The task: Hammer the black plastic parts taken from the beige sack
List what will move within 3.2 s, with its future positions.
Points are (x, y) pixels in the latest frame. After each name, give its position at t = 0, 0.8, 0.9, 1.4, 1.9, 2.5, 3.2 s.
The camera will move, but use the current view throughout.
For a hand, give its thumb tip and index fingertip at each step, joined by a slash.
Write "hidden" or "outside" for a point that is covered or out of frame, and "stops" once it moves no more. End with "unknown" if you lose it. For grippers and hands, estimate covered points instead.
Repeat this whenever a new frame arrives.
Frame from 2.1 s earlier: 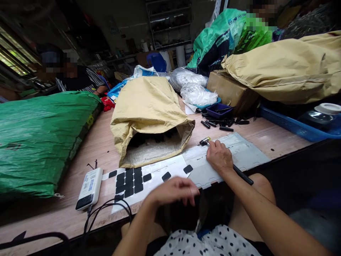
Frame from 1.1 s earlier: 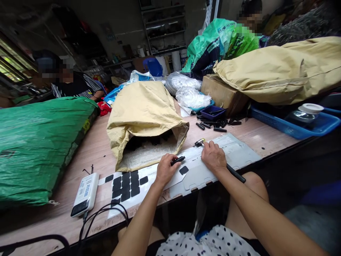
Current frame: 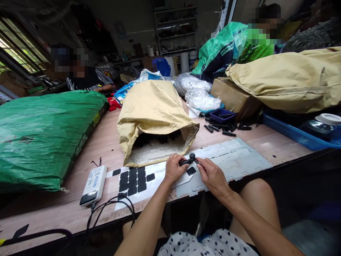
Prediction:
small hammer with black handle: (215, 178) (231, 165) stops
black plastic tube part: (185, 162) (186, 162) (186, 163) (187, 161) (190, 175) (192, 176) (192, 176)
left hand: (187, 165)/(186, 162) (186, 165)/(186, 162) (186, 165)/(186, 162) (189, 166)/(188, 162) (191, 177)/(192, 174) (191, 179)/(194, 176) (191, 179)/(193, 177)
right hand: (199, 164)/(194, 158) (215, 152)/(212, 147) (213, 151)/(211, 146) (214, 151)/(212, 147) (212, 154)/(208, 146) (195, 181)/(199, 177) (198, 183)/(201, 176)

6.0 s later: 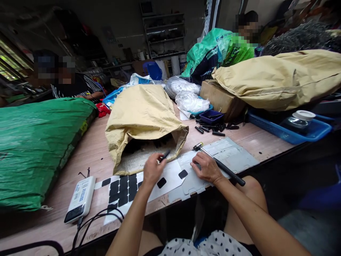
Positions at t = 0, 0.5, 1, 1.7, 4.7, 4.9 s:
small hammer with black handle: (220, 165) (220, 165) (209, 176) (202, 186) (215, 162) (214, 162)
black plastic tube part: (164, 156) (177, 165) (178, 166) (177, 166) hidden hidden
left hand: (164, 159)/(163, 157) (178, 167)/(177, 164) stops
right hand: (193, 163)/(194, 164) (207, 156)/(209, 151) (200, 166)/(196, 162) (191, 174)/(184, 168) (202, 154)/(203, 153) (202, 154)/(203, 153)

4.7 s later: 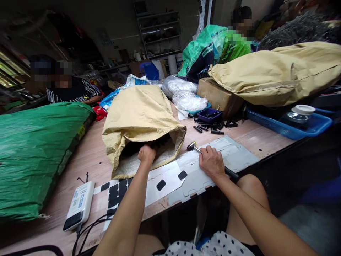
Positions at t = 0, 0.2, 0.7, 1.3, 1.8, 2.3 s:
small hammer with black handle: (214, 161) (213, 161) (214, 162) (204, 182) (199, 184) (220, 161)
black plastic tube part: hidden (154, 153) (176, 166) stops
right hand: (201, 154)/(202, 153) (201, 154)/(202, 153) (202, 154)/(202, 152) (193, 173)/(186, 165) (189, 174)/(182, 167) (206, 153)/(204, 148)

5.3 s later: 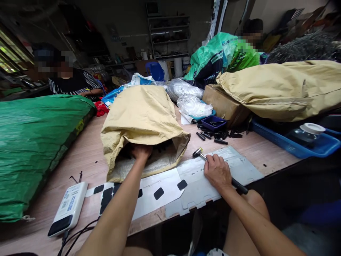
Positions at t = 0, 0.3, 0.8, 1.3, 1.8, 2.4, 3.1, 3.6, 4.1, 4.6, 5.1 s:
small hammer with black handle: (222, 171) (222, 172) (223, 171) (222, 172) (222, 172) (222, 171) (222, 171) (223, 172) (212, 200) (203, 207) (233, 177)
heap of black plastic parts: hidden hidden (156, 156) (154, 159) (152, 162) stops
black plastic tube part: hidden hidden hidden hidden (140, 165) (167, 177) (173, 177) (176, 178) stops
right hand: (208, 161)/(208, 160) (208, 161)/(208, 159) (208, 161)/(208, 159) (208, 161)/(208, 159) (208, 161)/(208, 159) (208, 161)/(208, 159) (207, 161)/(208, 159) (209, 161)/(208, 159) (200, 187)/(193, 178) (192, 192)/(184, 182) (217, 165)/(214, 160)

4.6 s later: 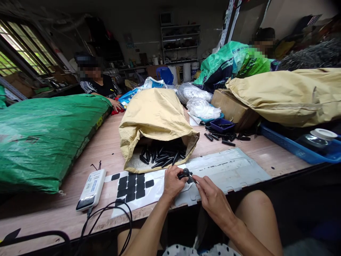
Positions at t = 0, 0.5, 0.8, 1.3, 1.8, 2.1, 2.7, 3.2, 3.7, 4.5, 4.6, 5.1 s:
small hammer with black handle: (211, 196) (240, 176) (239, 176) (238, 175) (238, 175) (238, 175) (239, 174) (239, 175) (239, 174) (239, 175) (239, 175) (223, 187)
black plastic tube part: hidden hidden hidden hidden hidden hidden hidden hidden (160, 158) (189, 168) stops
left hand: (186, 178)/(186, 175) (186, 174)/(187, 174) (186, 174)/(187, 173) (185, 173)/(188, 175) (185, 172)/(188, 175) (184, 169)/(185, 176) unknown
right hand: (201, 184)/(193, 175) (225, 164)/(222, 159) (212, 167)/(210, 160) (188, 175)/(191, 176) (191, 174)/(192, 172) (218, 158)/(220, 156) (218, 158)/(219, 157) (218, 158)/(219, 157) (218, 158)/(219, 157) (219, 158)/(220, 156) (220, 158)/(219, 155) (201, 170)/(198, 165)

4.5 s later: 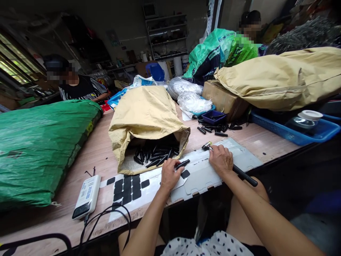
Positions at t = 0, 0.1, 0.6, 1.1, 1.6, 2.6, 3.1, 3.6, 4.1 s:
small hammer with black handle: (231, 165) (230, 164) (213, 179) (203, 178) (230, 164) (226, 161) stops
black plastic tube part: (183, 164) (182, 164) (181, 165) (179, 165) (182, 164) (183, 162) (189, 225) hidden hidden
left hand: (181, 167)/(180, 164) (180, 167)/(180, 164) (180, 167)/(181, 163) (179, 168)/(180, 166) (179, 166)/(181, 164) (180, 165)/(180, 164) (195, 229)/(194, 227) (197, 221)/(197, 219) (169, 155)/(166, 154)
right hand: (211, 151)/(212, 148) (212, 150)/(211, 148) (193, 164)/(190, 160) (185, 167)/(182, 162) (209, 151)/(208, 148) (206, 150)/(206, 147) stops

